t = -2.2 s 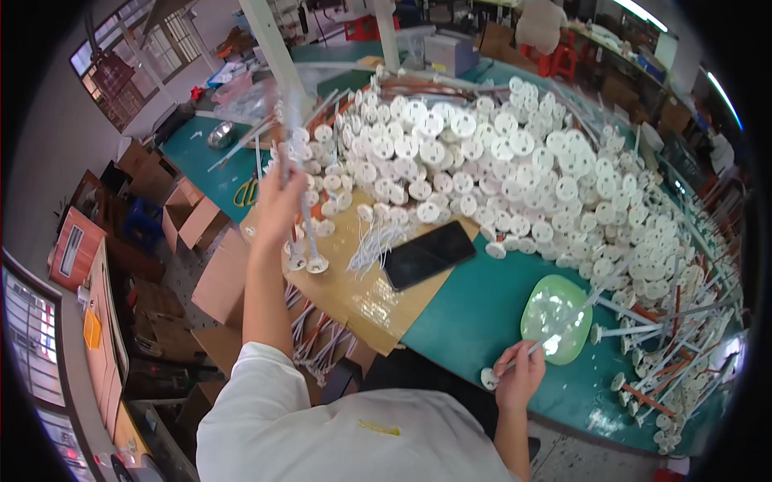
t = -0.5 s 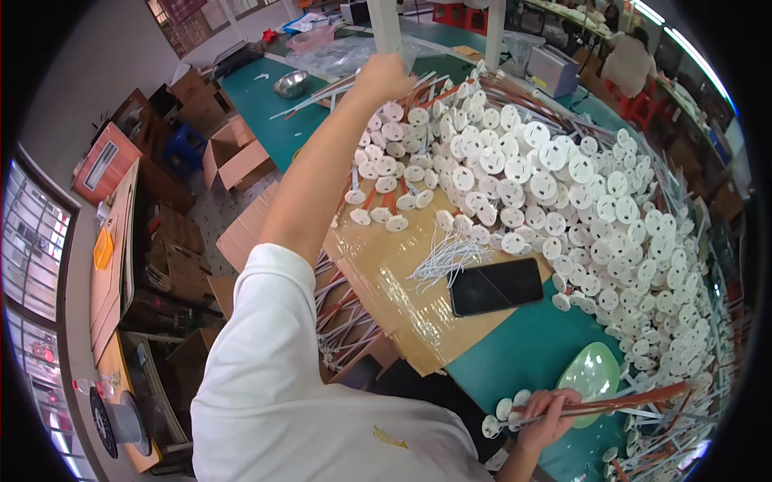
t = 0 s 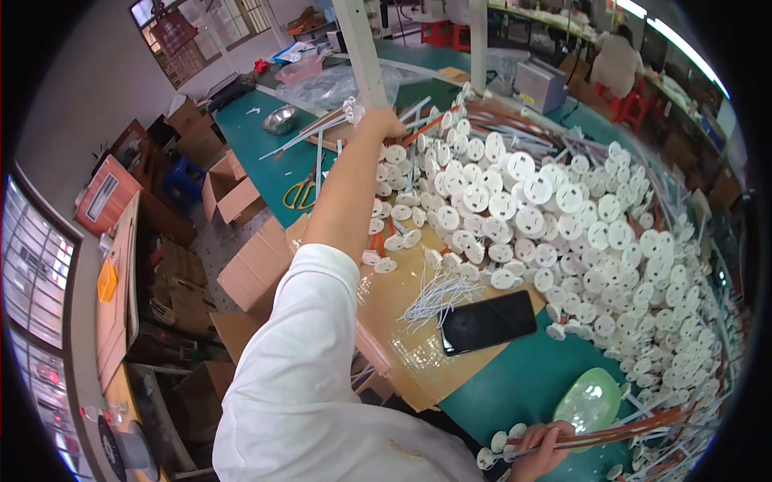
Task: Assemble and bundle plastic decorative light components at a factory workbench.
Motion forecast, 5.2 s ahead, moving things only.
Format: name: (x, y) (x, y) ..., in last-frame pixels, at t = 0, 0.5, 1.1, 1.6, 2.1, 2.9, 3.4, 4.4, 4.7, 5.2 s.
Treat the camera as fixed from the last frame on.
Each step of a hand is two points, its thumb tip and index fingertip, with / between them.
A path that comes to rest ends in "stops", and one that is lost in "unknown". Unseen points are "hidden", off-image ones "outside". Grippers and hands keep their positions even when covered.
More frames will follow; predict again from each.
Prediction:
bundle of LED strips with white round bases: (574, 440) (571, 437) (571, 444) (568, 445) (564, 455) (623, 409) (631, 418) (635, 417) (633, 415) (622, 415)
handful of LED strips with white bases: (392, 127) (365, 97) (396, 101) (335, 66) (340, 86) (484, 323) (509, 337) (494, 315) (490, 313) (496, 335)
left hand: (402, 134)/(388, 127) (383, 101)/(381, 107) (410, 98)/(402, 105) (352, 52)/(354, 62) (358, 72)/(359, 83) (479, 253)/(488, 270) (513, 273)/(521, 294) (488, 257)/(496, 280) (482, 252)/(492, 277) (504, 260)/(518, 285)
right hand: (555, 429)/(550, 429) (551, 426)/(546, 427) (545, 432)/(542, 433) (545, 431)/(540, 433) (532, 440)/(531, 439) (508, 427)/(578, 377) (538, 434)/(598, 382) (548, 433)/(602, 383) (560, 423)/(603, 383) (597, 404)/(597, 391)

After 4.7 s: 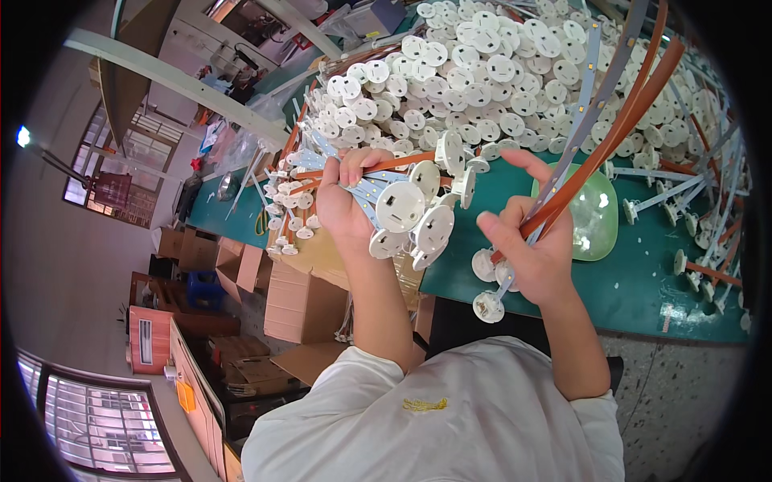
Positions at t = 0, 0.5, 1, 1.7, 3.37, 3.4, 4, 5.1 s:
bundle of LED strips with white round bases: (581, 160) (575, 173) (533, 183) (477, 194) (503, 157) (505, 151) (523, 146) (545, 187)
handful of LED strips with white bases: (374, 187) (377, 196) (385, 184) (441, 183) (306, 178) (303, 177) (451, 169) hidden
left hand: (334, 155)/(336, 162) (335, 146)/(341, 151) (360, 150)/(388, 168) (457, 197)/(466, 186) (269, 200)/(267, 193) (264, 201)/(261, 192) (464, 218)/(469, 216) (307, 150)/(271, 144)
right hand: (485, 221)/(505, 158) (526, 182)/(519, 171) (482, 216)/(482, 206) (453, 231)/(458, 221) (484, 214)/(490, 211) (484, 209)/(490, 206) (473, 183)/(490, 157) (513, 195)/(517, 177)

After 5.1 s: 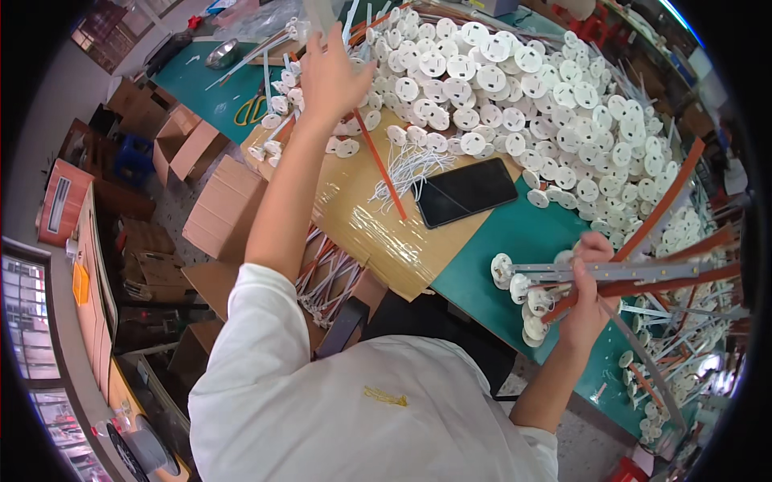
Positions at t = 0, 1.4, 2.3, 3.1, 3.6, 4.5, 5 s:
bundle of LED strips with white round bases: (609, 275) (580, 274) (607, 274) (602, 249) (591, 254) (494, 258) (500, 260)
left hand: (372, 64)/(337, 31) (685, 267)/(683, 233) (719, 285)/(690, 267) (582, 279)/(585, 248) (579, 284)/(571, 254) (474, 283)/(482, 298) (486, 283)/(495, 300)
right hand: (581, 261)/(590, 249) (667, 181)/(638, 130) (570, 267)/(603, 217) (650, 184)/(645, 185) (685, 173)/(665, 207) (442, 155)/(444, 151) (430, 117)/(441, 132)

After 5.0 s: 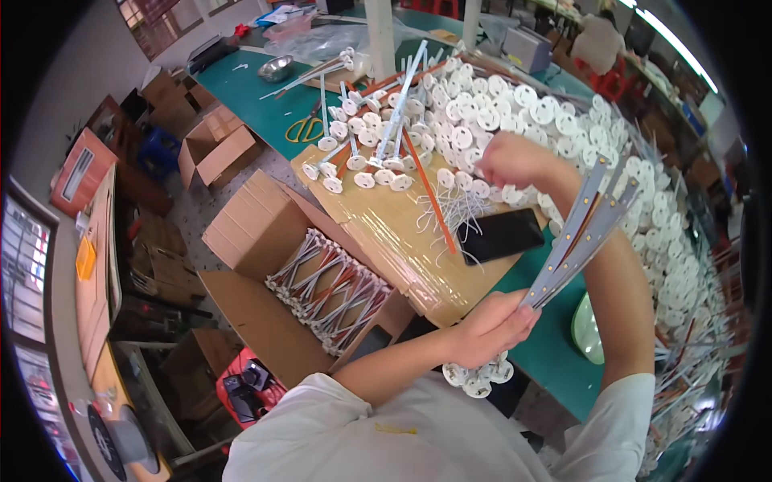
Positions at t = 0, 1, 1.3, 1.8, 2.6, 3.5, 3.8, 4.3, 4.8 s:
bundle of LED strips with white round bases: (540, 292) (557, 294) (578, 331) (585, 322) (588, 338) (586, 316) (583, 327) stops
white twist tie: hidden (621, 263) (567, 290) (571, 330) (579, 348) (583, 336) (568, 345) stops
left hand: (531, 308)/(532, 327) (552, 303)/(579, 302) (571, 332)/(586, 330) (578, 337)/(581, 338) (571, 356)/(572, 349) (574, 320)/(579, 332) (568, 334)/(575, 339) (566, 333)/(569, 348) (566, 325)/(563, 353)
right hand: (487, 168)/(493, 182) (618, 293)/(624, 295) (597, 327)/(603, 324) (584, 351)/(594, 351) (582, 364)/(595, 362) (575, 349)/(598, 339) (568, 352)/(577, 351) (568, 353)/(574, 351) (574, 356)/(581, 349)

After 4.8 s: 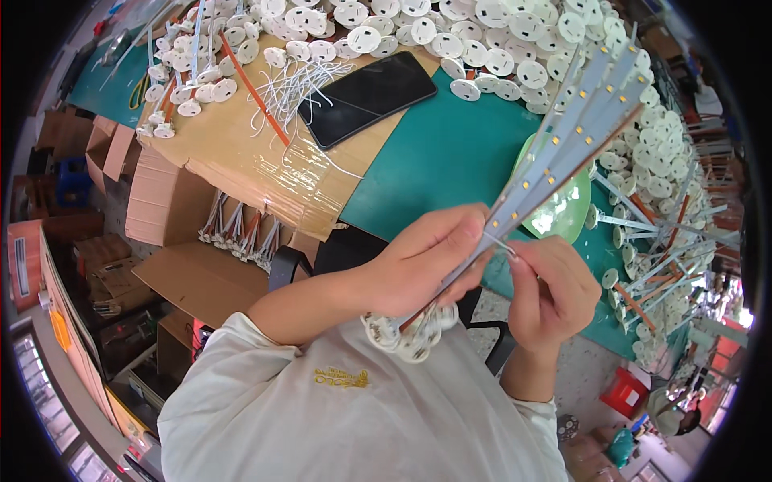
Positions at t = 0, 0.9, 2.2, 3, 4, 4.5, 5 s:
bundle of LED strips with white round bases: (513, 211) (533, 280) (521, 250) (507, 228) (526, 283) (144, 245) (189, 241)
white twist tie: (499, 243) (515, 302) (501, 278) (492, 265) (542, 282) (133, 229) hidden
left hand: (477, 212)/(488, 255) (499, 286)/(497, 295) (489, 258)/(492, 260) (479, 239)/(480, 261) (518, 271)/(514, 269) (131, 238)/(143, 236) (175, 248)/(183, 237)
right hand: (511, 255)/(519, 246) (505, 306)/(490, 315) (510, 262)/(487, 254) (520, 268)/(516, 254) (552, 282)/(529, 265) (299, 165)/(302, 140) (299, 197)/(282, 155)

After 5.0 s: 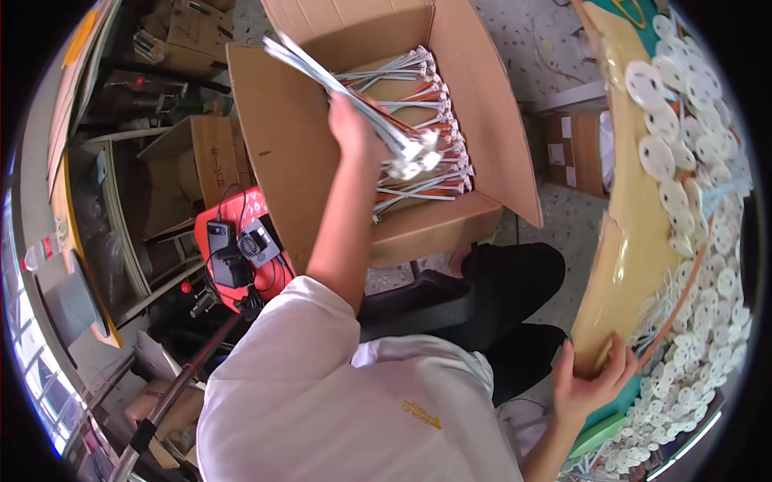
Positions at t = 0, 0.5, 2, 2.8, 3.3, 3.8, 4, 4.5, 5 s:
bundle of LED strips with white round bases: (359, 108) (430, 188) hidden hidden hidden hidden hidden hidden hidden
orange-backed LED strip with white base: hidden hidden hidden hidden (688, 394) (597, 439) (603, 449) (594, 467) (592, 454)
orange-backed LED strip with white base: (675, 301) (675, 301) (675, 301) (675, 301) (675, 301) (672, 277) hidden (611, 460) (618, 449)
left hand: (332, 94)/(356, 95) (411, 185)/(417, 180) (653, 203)/(641, 188) unknown
right hand: (575, 345)/(617, 335) (572, 351)/(615, 344) (578, 407)/(594, 415) (569, 422)/(570, 427) (600, 438)/(608, 426) (596, 415)/(596, 411) (595, 416)/(595, 412) (582, 414)/(595, 413) (601, 428)/(608, 417)

